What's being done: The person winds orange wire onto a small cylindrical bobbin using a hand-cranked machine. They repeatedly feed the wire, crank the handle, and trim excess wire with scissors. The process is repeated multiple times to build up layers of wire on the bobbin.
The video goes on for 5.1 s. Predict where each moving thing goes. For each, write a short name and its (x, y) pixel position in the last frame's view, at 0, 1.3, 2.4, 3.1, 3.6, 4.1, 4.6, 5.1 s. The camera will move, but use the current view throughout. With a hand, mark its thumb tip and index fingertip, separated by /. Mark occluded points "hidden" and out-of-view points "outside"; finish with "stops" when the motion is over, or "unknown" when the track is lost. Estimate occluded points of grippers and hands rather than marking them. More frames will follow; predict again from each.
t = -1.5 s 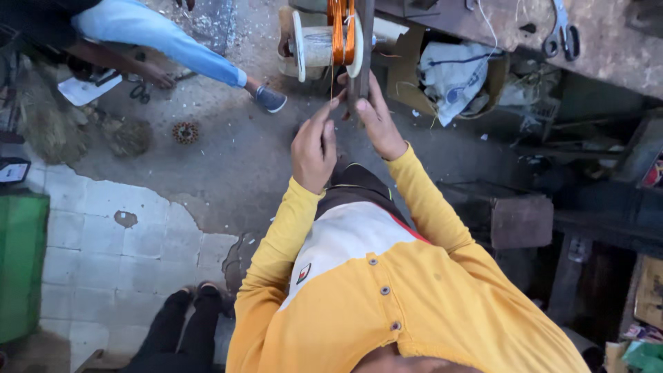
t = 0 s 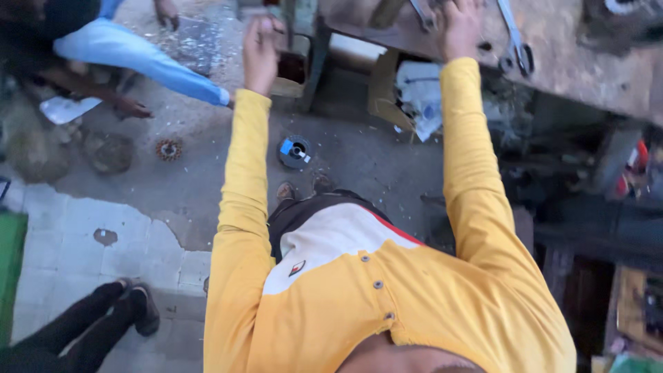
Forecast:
metal crank handle: hidden (453, 18) outside outside outside outside outside outside
thin orange wire strand: (271, 23) (264, 81) (270, 90) (272, 100) (273, 100) (271, 103) (279, 104) (278, 105)
left hand: (266, 18)/(277, 25) (262, 83)/(270, 88) (269, 93)/(275, 96) (271, 103)/(277, 108) stops
right hand: (444, 7)/outside (451, 35)/(449, 30) outside outside outside (446, 4)/(452, 2) unknown

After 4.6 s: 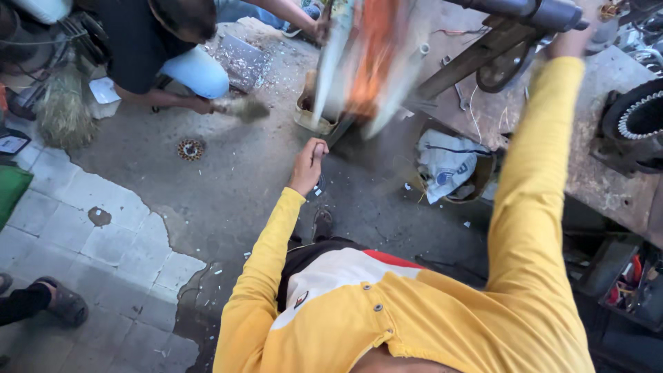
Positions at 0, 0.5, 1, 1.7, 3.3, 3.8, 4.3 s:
white bobbin with orange wire coil: (373, 33) (400, 15) (352, 62) (360, 63) hidden hidden hidden
metal crank handle: (529, 94) (573, 97) (505, 70) (578, 17) hidden hidden hidden
thin orange wire strand: (324, 141) (323, 141) (321, 138) (326, 142) (331, 132) (333, 125) (334, 136)
left hand: (321, 143)/(323, 146) (319, 141)/(322, 145) (319, 143)/(321, 147) (324, 145)/(325, 148) (330, 132)/(334, 134) (330, 128)/(334, 130) (332, 138)/(336, 140)

